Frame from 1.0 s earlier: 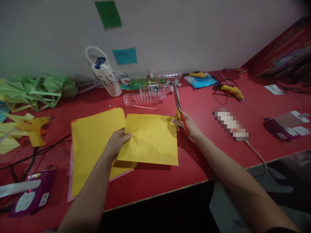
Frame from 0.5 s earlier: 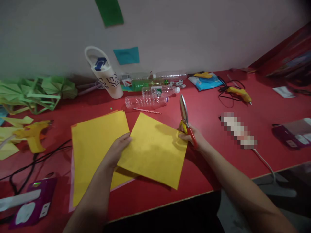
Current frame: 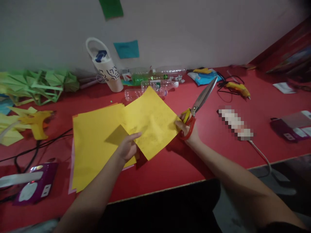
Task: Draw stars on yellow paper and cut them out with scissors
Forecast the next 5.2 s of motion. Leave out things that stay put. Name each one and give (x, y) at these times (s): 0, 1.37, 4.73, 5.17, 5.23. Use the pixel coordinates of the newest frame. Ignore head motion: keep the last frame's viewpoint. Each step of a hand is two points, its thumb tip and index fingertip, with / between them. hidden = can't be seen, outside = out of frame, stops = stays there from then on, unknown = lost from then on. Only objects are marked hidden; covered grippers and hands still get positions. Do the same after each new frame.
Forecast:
yellow paper sheet with drawn stars: (150, 123) (94, 92) hidden (124, 102) (124, 101)
scissors with red and yellow handles: (194, 111) (173, 125) stops
left hand: (143, 134)/(144, 135) (114, 115)/(113, 122) unknown
right hand: (175, 121)/(184, 120) (167, 134)/(178, 134) (166, 130)/(171, 137) stops

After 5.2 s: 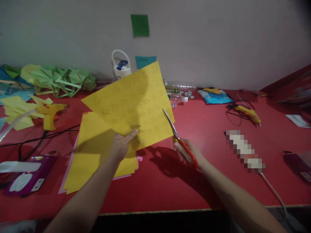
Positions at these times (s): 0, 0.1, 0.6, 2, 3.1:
yellow paper sheet with drawn stars: (134, 107) (135, 107) (139, 110) (147, 119) (151, 121)
left hand: (137, 131)/(133, 137) (138, 131)/(133, 137) (142, 132)/(140, 134) (146, 137)/(143, 139) (147, 139)/(144, 141)

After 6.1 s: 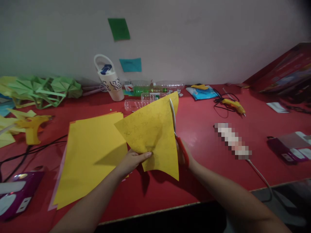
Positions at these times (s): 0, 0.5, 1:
yellow paper sheet with drawn stars: (152, 134) (152, 135) (144, 129)
left hand: (153, 152)/(151, 157) (149, 152)/(148, 155) (144, 146)/(137, 156)

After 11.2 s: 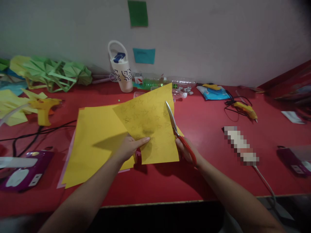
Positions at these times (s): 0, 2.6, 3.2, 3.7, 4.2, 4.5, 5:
yellow paper sheet with drawn stars: (150, 125) (152, 132) (157, 135) (157, 135) (156, 138) (154, 134) (153, 125)
scissors with red and yellow handles: (177, 134) (178, 133) (179, 133) (179, 132) (179, 130) (180, 129) (182, 126)
left hand: (151, 139)/(146, 145) (150, 139)/(146, 146) (154, 144)/(151, 147) (153, 144)/(145, 152) (152, 144)/(148, 146) (153, 141)/(151, 137) (152, 137)/(149, 139)
right hand: (170, 136)/(178, 150) (174, 137)/(177, 147) (171, 138)/(177, 148) (171, 137)/(179, 148) (173, 134)/(179, 146) (171, 137)/(177, 144) (171, 136)/(177, 139)

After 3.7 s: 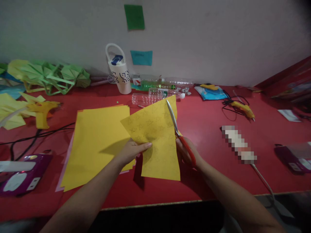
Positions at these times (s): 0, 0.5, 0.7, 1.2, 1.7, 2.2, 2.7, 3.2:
yellow paper sheet with drawn stars: (155, 136) (155, 139) (152, 135) (152, 126) (102, 101) (109, 101) (111, 104) hidden
scissors with red and yellow handles: (177, 133) (178, 131) (178, 130) (180, 126) (170, 136) (170, 139) (169, 138) (174, 134)
left hand: (152, 145)/(144, 153) (151, 145)/(147, 147) (151, 142)/(149, 138) (151, 138)/(147, 140) (123, 118)/(112, 133) (128, 121)/(117, 134) (131, 123)/(124, 131) unknown
right hand: (169, 137)/(178, 148) (171, 135)/(178, 147) (169, 137)/(176, 145) (170, 136)/(175, 139) (164, 148)/(172, 147) (163, 151)/(172, 151) (164, 150)/(173, 150) (168, 146)/(174, 146)

